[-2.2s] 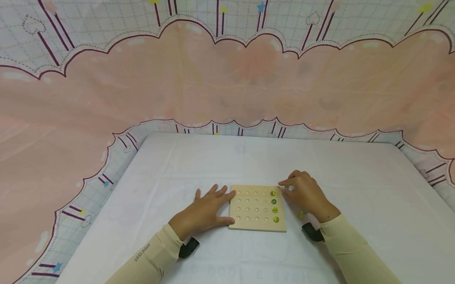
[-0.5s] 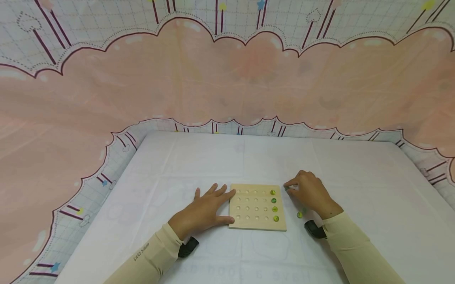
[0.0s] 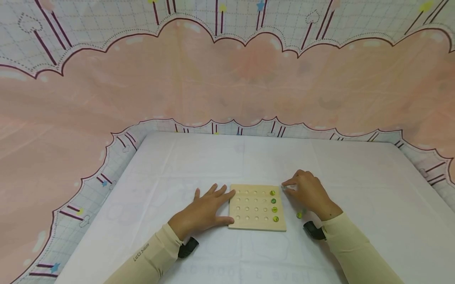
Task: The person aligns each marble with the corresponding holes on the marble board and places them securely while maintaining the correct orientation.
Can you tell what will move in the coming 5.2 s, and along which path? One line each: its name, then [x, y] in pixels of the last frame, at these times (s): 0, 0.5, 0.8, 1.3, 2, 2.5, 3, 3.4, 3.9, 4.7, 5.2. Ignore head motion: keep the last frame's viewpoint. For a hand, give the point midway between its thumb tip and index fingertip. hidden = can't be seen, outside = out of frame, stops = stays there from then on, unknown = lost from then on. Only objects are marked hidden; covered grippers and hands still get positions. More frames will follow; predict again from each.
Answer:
green glass marble: [284, 187] [279, 185] [275, 188] [270, 196] [266, 205] [265, 211] [265, 214] stops
right hand: [279, 189] [274, 188] [270, 190] [265, 198] [262, 208] [261, 213] [259, 217] [259, 217] [259, 217] [261, 212] [271, 202]

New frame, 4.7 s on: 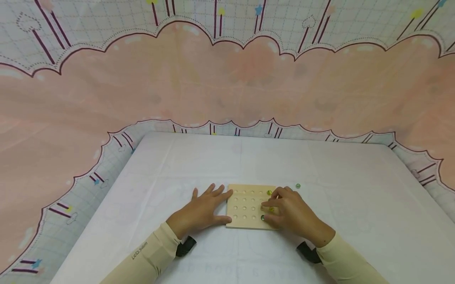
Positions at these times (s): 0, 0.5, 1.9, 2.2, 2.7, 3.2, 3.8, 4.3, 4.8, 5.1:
green glass marble: [290, 191] [290, 191] [290, 191] [293, 193] [292, 194] [288, 194] [281, 195] [271, 202] [264, 206] [263, 207]
right hand: [259, 212] [269, 202] [287, 194] [288, 195] [287, 196] [284, 195] [276, 197] [266, 203] [259, 208] [258, 209]

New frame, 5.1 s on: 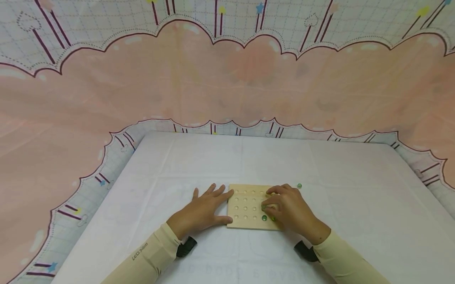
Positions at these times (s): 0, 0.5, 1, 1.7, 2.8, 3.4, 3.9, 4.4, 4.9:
right hand: [258, 209] [259, 210] [258, 210] [267, 202] [291, 188] [295, 188] [295, 188] [293, 188] [288, 188]

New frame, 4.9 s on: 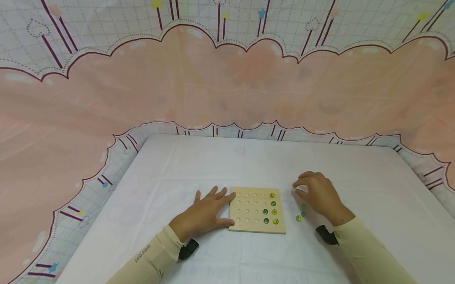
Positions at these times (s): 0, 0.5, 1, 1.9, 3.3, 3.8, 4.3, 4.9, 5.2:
green glass marble: [294, 189] [285, 190] [275, 194] [264, 198] [264, 201] stops
right hand: [290, 190] [280, 192] [269, 197] [259, 200] [258, 204] [259, 202] [271, 200] [287, 204] [291, 206]

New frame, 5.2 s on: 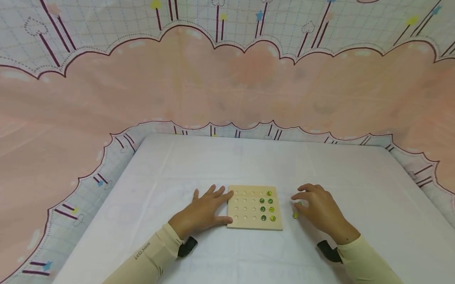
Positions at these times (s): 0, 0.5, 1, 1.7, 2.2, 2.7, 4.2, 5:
green glass marble: hidden [299, 204] [299, 203] [298, 202] [296, 200] [288, 196] [265, 191] [261, 193]
right hand: [288, 204] [294, 203] [295, 204] [294, 204] [292, 201] [284, 199] [259, 193] [255, 195]

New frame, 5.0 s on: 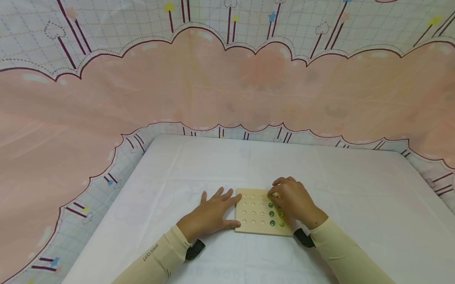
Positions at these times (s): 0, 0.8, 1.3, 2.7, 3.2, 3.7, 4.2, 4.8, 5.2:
green glass marble: [311, 216] [311, 216] [311, 216] [311, 216] [310, 216] [309, 215] [305, 212] [290, 207] [278, 206]
right hand: [264, 199] [263, 198] [269, 198] [304, 217] [305, 217] [304, 217] [301, 213] [285, 209] [272, 209]

